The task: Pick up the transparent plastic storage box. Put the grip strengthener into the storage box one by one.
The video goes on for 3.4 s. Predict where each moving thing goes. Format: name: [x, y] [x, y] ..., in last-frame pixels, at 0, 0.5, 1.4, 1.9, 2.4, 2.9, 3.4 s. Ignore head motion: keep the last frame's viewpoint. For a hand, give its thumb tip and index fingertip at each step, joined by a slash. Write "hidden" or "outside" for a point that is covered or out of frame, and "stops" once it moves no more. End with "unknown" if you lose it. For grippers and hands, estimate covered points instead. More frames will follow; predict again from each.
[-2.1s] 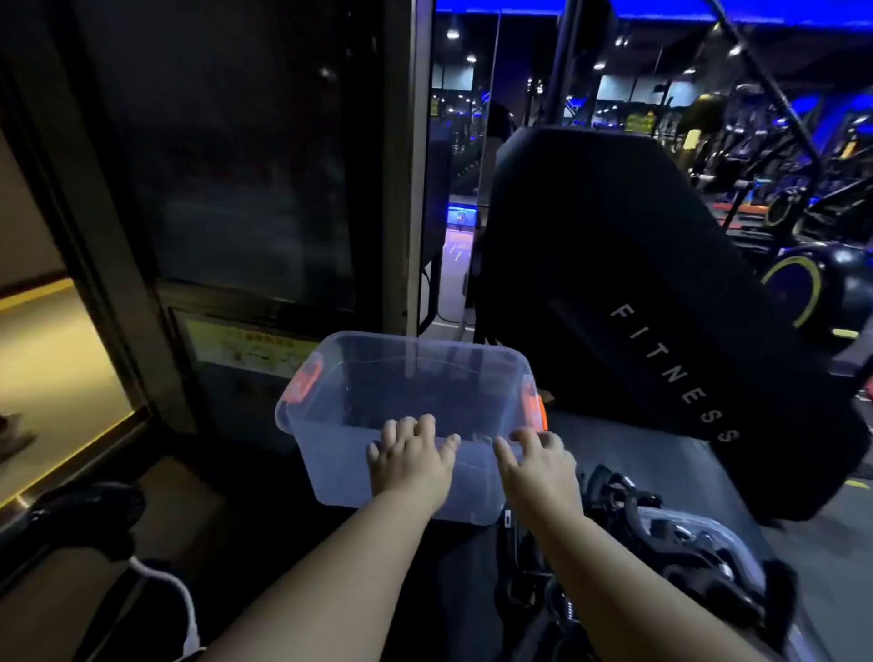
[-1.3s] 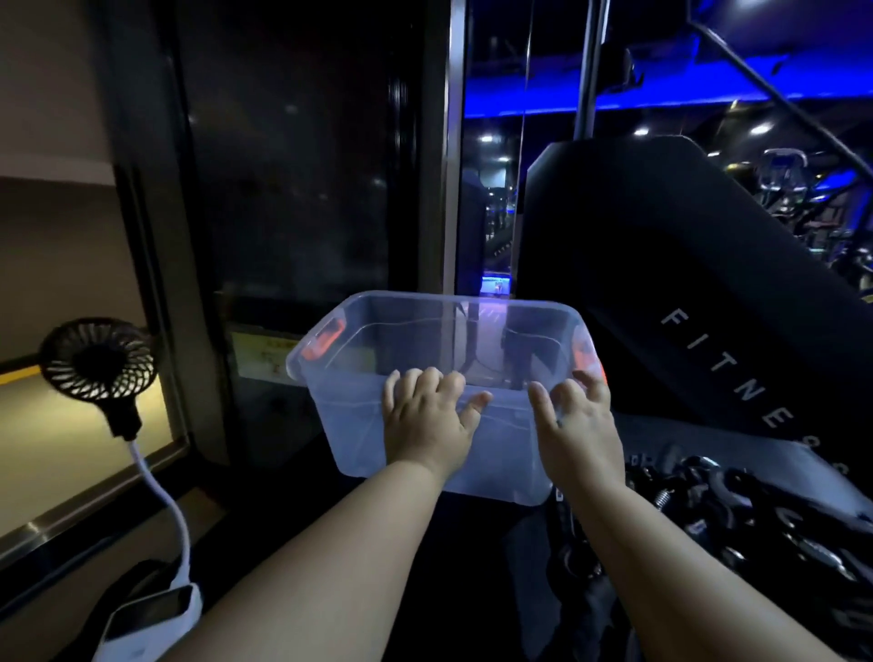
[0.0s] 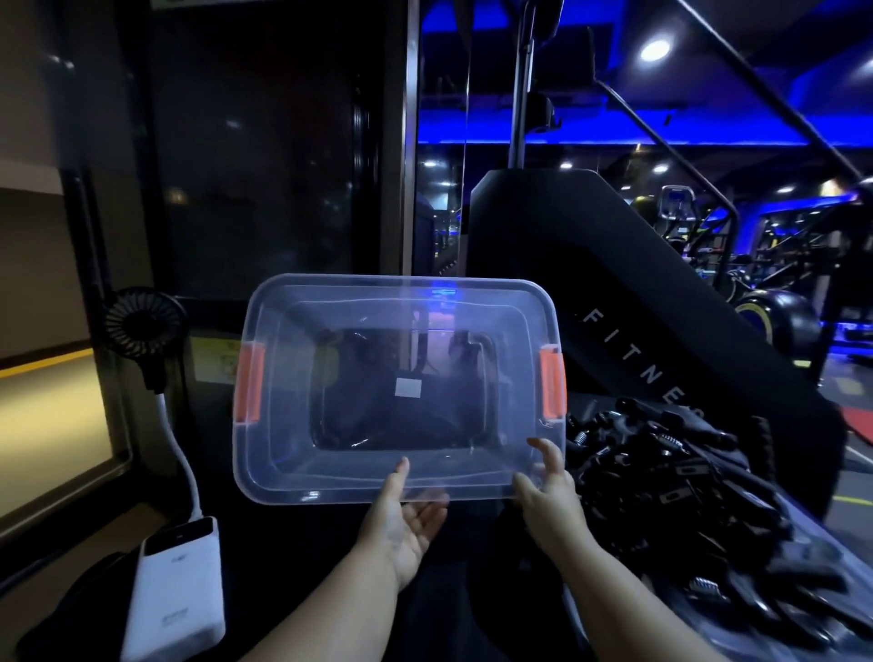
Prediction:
black grip strengthener: [526, 529] [526, 529] [526, 529] [526, 529] [510, 557] [523, 537] [540, 520]
left hand: [414, 456]/[428, 475] [424, 455]/[427, 458] [422, 454]/[427, 459] [422, 455]/[426, 457] [423, 456]/[430, 461] [425, 468]/[430, 471] [434, 503]/[441, 504]
right hand: [515, 478]/[519, 440] [505, 501]/[544, 464] [483, 584]/[510, 497] [489, 541]/[530, 506] [467, 579]/[501, 515] [488, 538]/[513, 500] [509, 515]/[543, 480]

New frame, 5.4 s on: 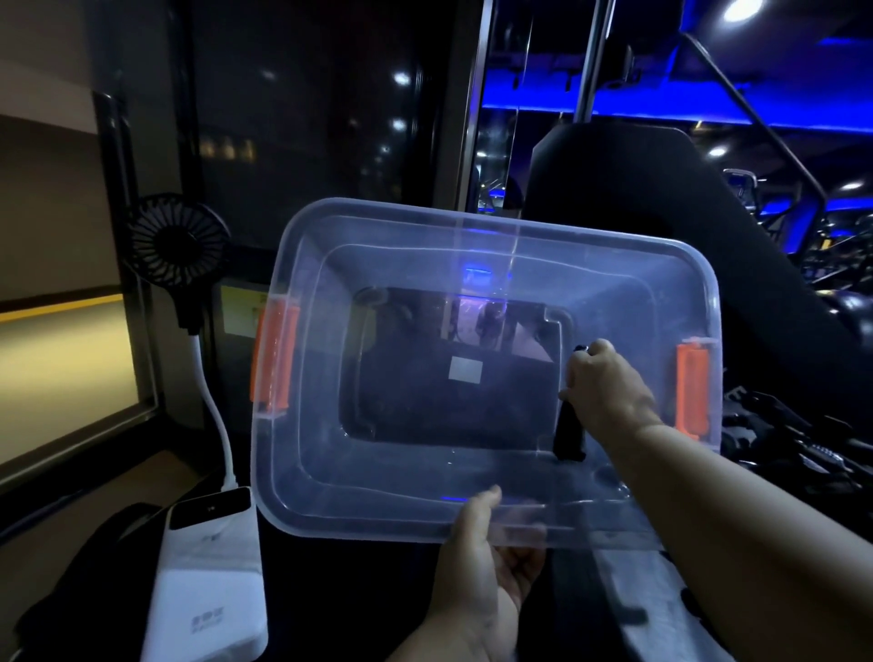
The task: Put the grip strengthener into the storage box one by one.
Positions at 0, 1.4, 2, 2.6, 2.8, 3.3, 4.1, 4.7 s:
black grip strengthener: [573, 407] [569, 399] [589, 403] [623, 412] [625, 411] [623, 410] [620, 410] [615, 408]
black grip strengthener: hidden hidden hidden outside outside [834, 430] [842, 402] [826, 388]
left hand: [503, 488]/[533, 505] [494, 484]/[519, 493] [506, 475]/[526, 486] [520, 479]/[531, 489] [522, 477]/[538, 487] [524, 477]/[536, 480] stops
right hand: [572, 381]/[578, 373] [554, 427]/[558, 372] [601, 390]/[609, 387] [769, 469]/[773, 441] [773, 444]/[790, 424] [789, 421]/[829, 405] [843, 397]/[856, 389] outside

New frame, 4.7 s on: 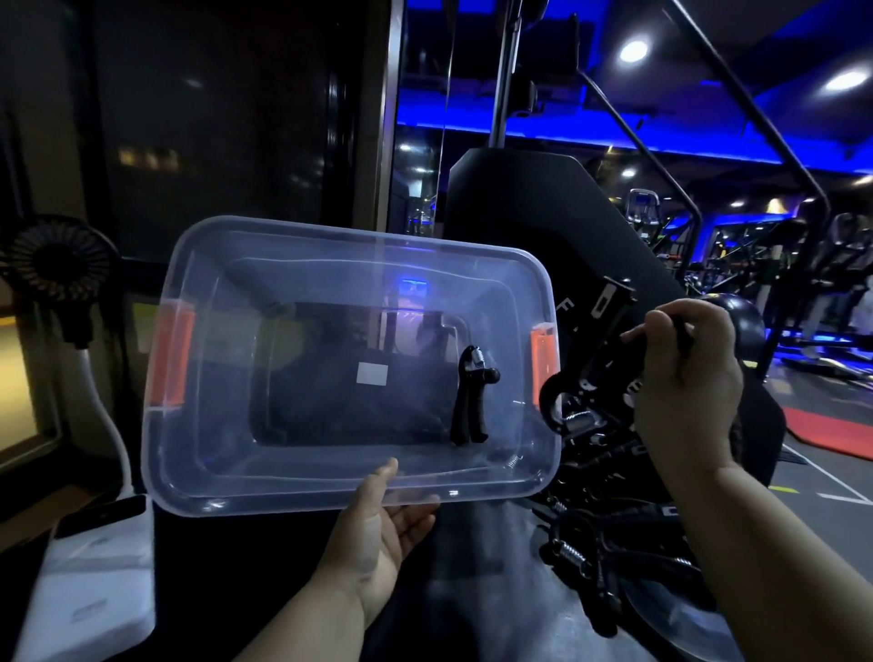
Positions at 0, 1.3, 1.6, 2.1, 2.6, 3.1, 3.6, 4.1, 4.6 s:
black grip strengthener: [600, 363] [451, 398] [446, 398] [440, 399] [444, 399] [442, 396] [437, 396] [459, 407] [468, 407]
left hand: [403, 460]/[412, 463] [403, 479]/[429, 476] [407, 479]/[433, 474] [405, 480]/[427, 471] [409, 477]/[418, 472] [405, 467]/[422, 466] [408, 460]/[426, 463] [412, 467]/[425, 466] [414, 467]/[423, 468]
right hand: [658, 314]/[659, 315] [447, 403]/[459, 364] [441, 404]/[456, 365] [434, 412]/[431, 354] [436, 438]/[440, 381] [427, 425]/[434, 363] [443, 425]/[459, 376] [526, 456]/[540, 410] [632, 414]/[653, 400]

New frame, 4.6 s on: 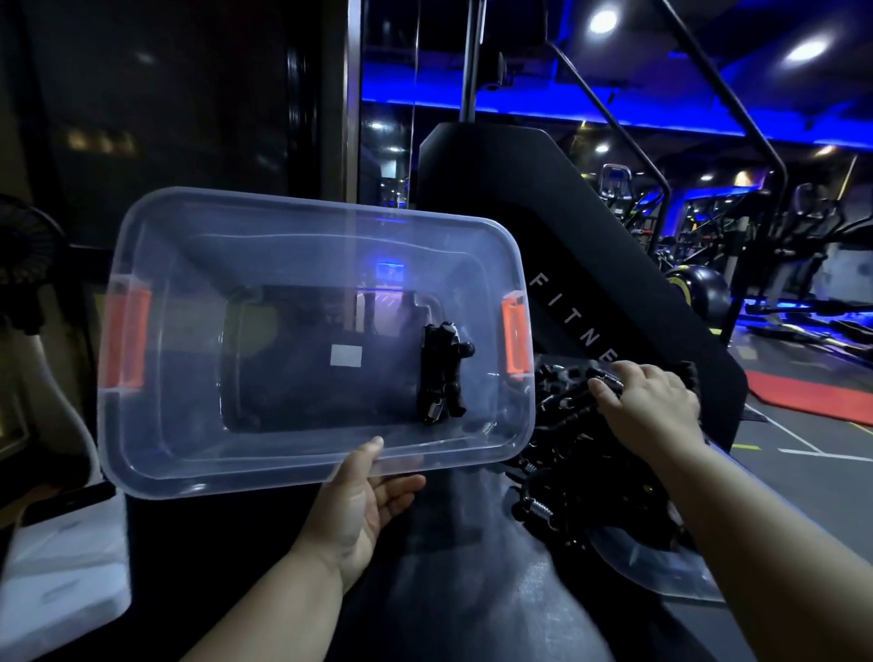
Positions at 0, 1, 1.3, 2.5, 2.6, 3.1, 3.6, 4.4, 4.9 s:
black grip strengthener: [435, 375] [427, 374] [427, 373] [412, 373] [411, 372] hidden hidden hidden hidden
black grip strengthener: [636, 397] [606, 365] [593, 338] [439, 364] [436, 372] [412, 377] [411, 373] [404, 371] [403, 373]
left hand: [385, 437]/[395, 437] [383, 437]/[399, 440] [382, 437]/[400, 438] [379, 439]/[399, 439] [383, 438]/[401, 440] [384, 440]/[400, 442] [383, 438]/[398, 441] [385, 439]/[382, 454] [383, 443]/[380, 460]
right hand: [596, 377]/[616, 364] [583, 360]/[600, 344] [579, 317]/[595, 313] [457, 318]/[457, 333] [450, 328]/[453, 341] [430, 389]/[439, 348] [429, 363]/[436, 335] [403, 374]/[407, 335] [398, 403]/[406, 328]

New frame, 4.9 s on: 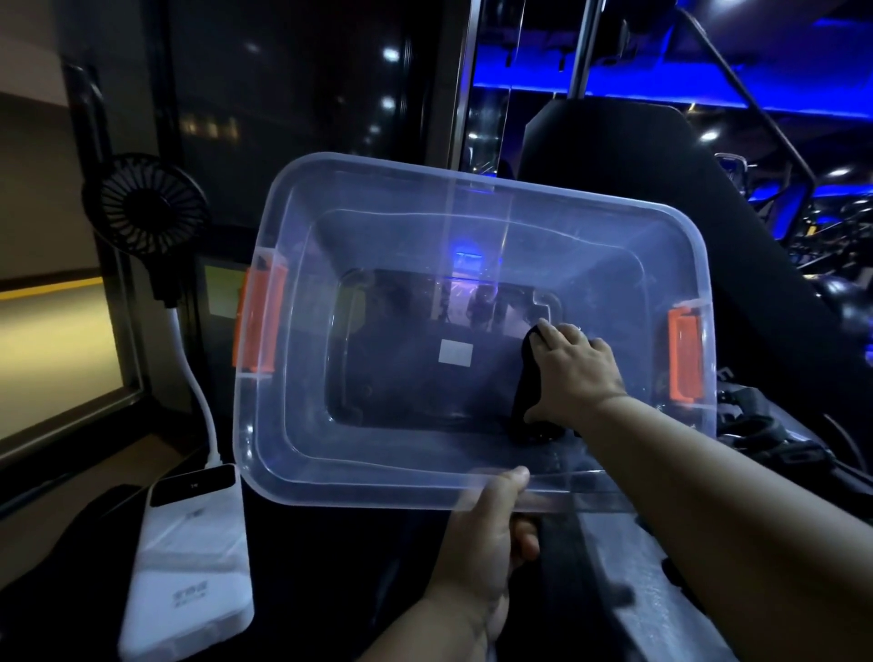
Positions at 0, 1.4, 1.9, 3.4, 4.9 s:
black grip strengthener: [535, 385] [570, 392] [574, 392] [580, 394] [572, 393]
black grip strengthener: hidden [820, 471] [813, 473] [849, 484] [830, 491]
left hand: [526, 471]/[527, 494] [524, 464]/[546, 477] [528, 466]/[552, 481] [530, 466]/[555, 484] [525, 468]/[543, 486]
right hand: [519, 415]/[531, 330] [791, 449]/[815, 428] [798, 457]/[823, 428] [870, 462]/outside [853, 499]/outside

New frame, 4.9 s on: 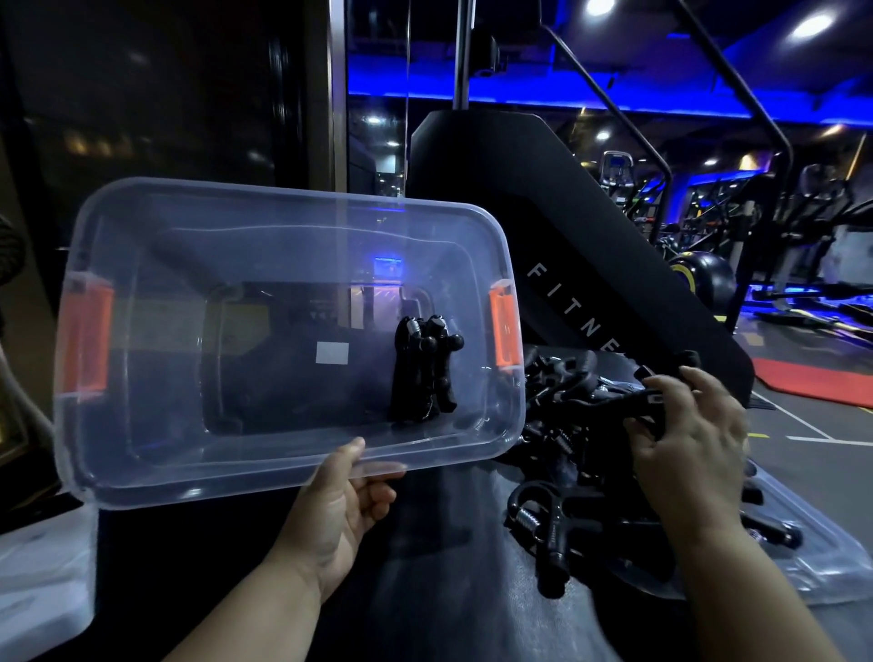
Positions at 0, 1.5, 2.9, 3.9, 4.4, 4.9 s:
black grip strengthener: [443, 362] [440, 360] [429, 348] [426, 359] [421, 356] hidden
black grip strengthener: [427, 371] [426, 370] [413, 367] [410, 368] [404, 368] hidden
black grip strengthener: [408, 370] [407, 369] [394, 369] [391, 369] [386, 369] [378, 369]
black grip strengthener: [608, 419] [593, 399] [464, 392] [491, 385] [467, 379] [413, 372]
right hand: [624, 423]/[647, 384] [564, 422]/[603, 356] [447, 429]/[457, 379] [464, 404]/[513, 300] [467, 392]/[476, 350] [420, 370]/[429, 354]

